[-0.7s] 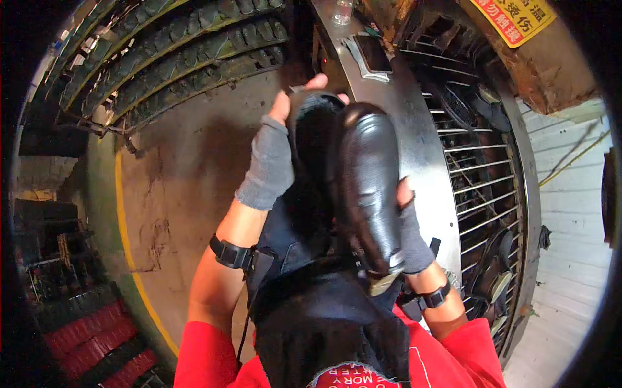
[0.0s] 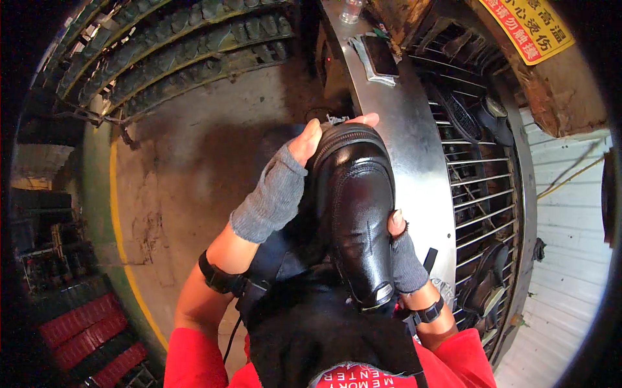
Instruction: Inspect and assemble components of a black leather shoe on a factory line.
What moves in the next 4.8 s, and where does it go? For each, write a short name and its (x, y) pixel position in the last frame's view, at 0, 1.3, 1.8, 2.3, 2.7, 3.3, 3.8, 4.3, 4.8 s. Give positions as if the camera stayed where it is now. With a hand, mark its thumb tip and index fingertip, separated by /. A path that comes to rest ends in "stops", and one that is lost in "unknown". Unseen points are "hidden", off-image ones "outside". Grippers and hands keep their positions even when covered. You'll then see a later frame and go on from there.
black leather shoe upper: (362, 225) (342, 250) (408, 252) (403, 231) (397, 211) (361, 193) (338, 182) (333, 146) (333, 156)
black rubber shoe sole: (328, 170) (380, 196) (390, 171) (354, 215) (358, 182) (335, 207) (351, 244) (341, 175) (338, 197)
left hand: (317, 112)/(364, 115) (317, 226)/(344, 168) (413, 230)/(382, 134) (378, 236)/(341, 168) (389, 249)/(352, 151) (317, 178)/(313, 146) (333, 293)/(341, 254) (334, 184)/(326, 154) (328, 232)/(324, 146)
right hand: (399, 210)/(353, 208) (413, 217)/(418, 163) (446, 260)/(430, 153) (442, 242)/(409, 220) (392, 289)/(407, 201) (356, 159)/(352, 141) (384, 281)/(377, 247) (353, 185)/(357, 160) (347, 210)/(338, 151)

